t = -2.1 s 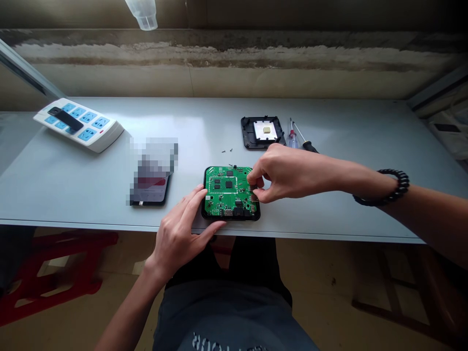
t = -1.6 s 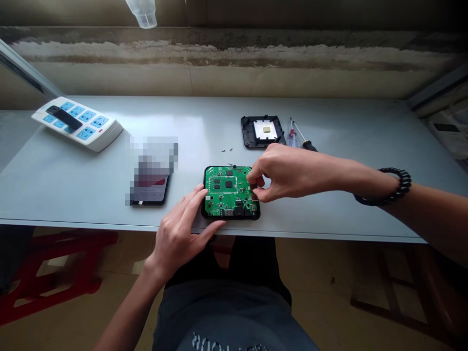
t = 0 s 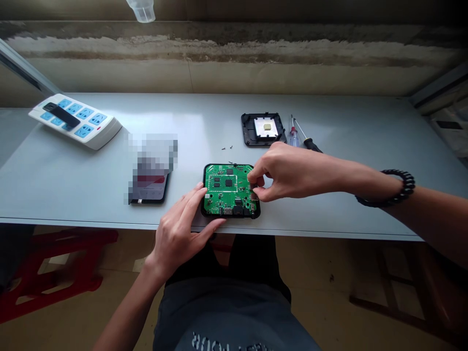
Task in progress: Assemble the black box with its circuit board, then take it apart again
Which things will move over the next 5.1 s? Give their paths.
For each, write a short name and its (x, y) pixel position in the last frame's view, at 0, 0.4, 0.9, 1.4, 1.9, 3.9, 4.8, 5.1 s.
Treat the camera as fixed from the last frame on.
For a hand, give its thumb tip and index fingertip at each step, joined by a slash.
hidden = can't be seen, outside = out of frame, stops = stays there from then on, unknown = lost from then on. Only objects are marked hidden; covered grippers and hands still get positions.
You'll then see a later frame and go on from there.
left hand: (221, 216)/(211, 188) (222, 216)/(210, 191) (230, 220)/(219, 195) (256, 223)/(247, 197) (250, 218)/(252, 210) (222, 222)/(209, 188) (221, 218)/(208, 189) (220, 218)/(207, 189)

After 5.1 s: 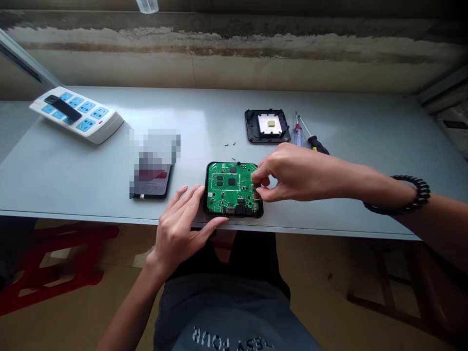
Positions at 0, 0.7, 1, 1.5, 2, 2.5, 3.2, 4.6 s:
right hand: (259, 193)/(273, 197) (261, 192)/(274, 198) (264, 193)/(277, 198) (264, 192)/(273, 198) (262, 192)/(277, 197) (263, 190)/(278, 192) (265, 192)/(281, 183) (265, 198)/(286, 192)

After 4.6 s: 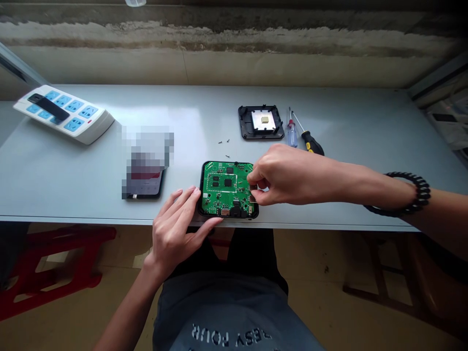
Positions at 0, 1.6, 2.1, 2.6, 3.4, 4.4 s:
left hand: (217, 213)/(206, 191) (219, 215)/(205, 198) (218, 216)/(206, 197) (217, 216)/(210, 204) stops
right hand: (260, 194)/(279, 188) (258, 192)/(276, 187) (255, 194)/(273, 196) unknown

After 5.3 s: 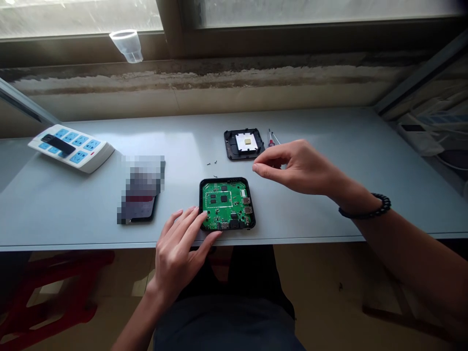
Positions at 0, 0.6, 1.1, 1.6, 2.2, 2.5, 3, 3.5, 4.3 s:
left hand: (214, 227)/(207, 216) (212, 227)/(203, 214) (208, 228)/(203, 216) (203, 227)/(204, 217) (198, 226)/(199, 217) (203, 226)/(199, 209) (219, 228)/(205, 195) (220, 226)/(206, 196) (219, 224)/(207, 193)
right hand: (253, 169)/(258, 178) (252, 159)/(258, 166) (259, 155)/(263, 164) (255, 154)/(271, 154) (282, 118)/(281, 148) (279, 120)/(280, 147) (251, 210)/(236, 163) (248, 233)/(224, 174) (246, 230)/(222, 177)

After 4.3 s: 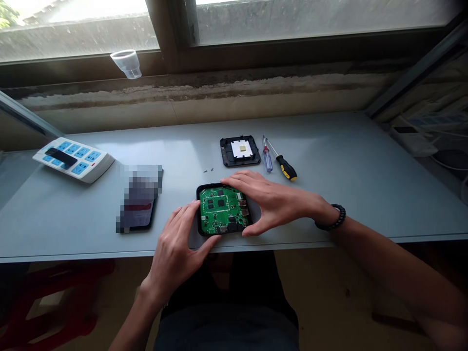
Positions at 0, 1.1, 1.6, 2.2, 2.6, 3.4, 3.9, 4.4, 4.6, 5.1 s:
black box cover with label: (241, 150) (241, 150) (241, 150) (239, 151) (239, 151) (237, 148) (237, 141) (241, 122) (239, 129) (229, 141)
left hand: (215, 231)/(202, 201) (210, 233)/(197, 206) (199, 228)/(196, 214) (193, 228)/(197, 218) (189, 230)/(197, 220) (195, 232)/(196, 223) (192, 231)/(195, 223) (190, 229)/(196, 221) (189, 229)/(196, 219) (182, 224)/(189, 214)
right hand: (242, 236)/(218, 185) (253, 163)/(249, 161) (254, 164)/(250, 166) (252, 163)/(254, 169) (256, 161)/(257, 170) (258, 155)/(258, 164) (252, 146)/(258, 159) (262, 126)/(263, 130) (262, 129)/(262, 132) (255, 138)/(253, 144)

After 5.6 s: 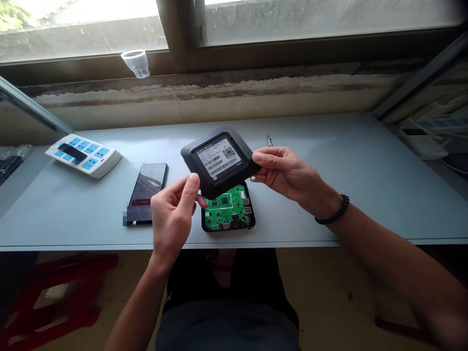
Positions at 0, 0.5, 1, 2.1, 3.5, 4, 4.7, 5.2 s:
black box cover with label: (220, 161) (219, 172) (223, 176) (232, 193) (233, 193) (227, 199) (227, 204) (226, 204)
left hand: (199, 174)/(207, 189) (199, 179)/(201, 191) (204, 184)/(201, 199) (213, 194)/(211, 212) (189, 204)/(194, 203) (188, 207)/(191, 203) (195, 214)/(198, 210) (196, 215)/(199, 210)
right hand: (252, 155)/(248, 163) (248, 168)/(246, 176) (249, 157)/(255, 183) (243, 226)/(225, 166) (242, 220)/(226, 169) (235, 222)/(220, 182) (234, 227)/(220, 189) (232, 228)/(219, 188)

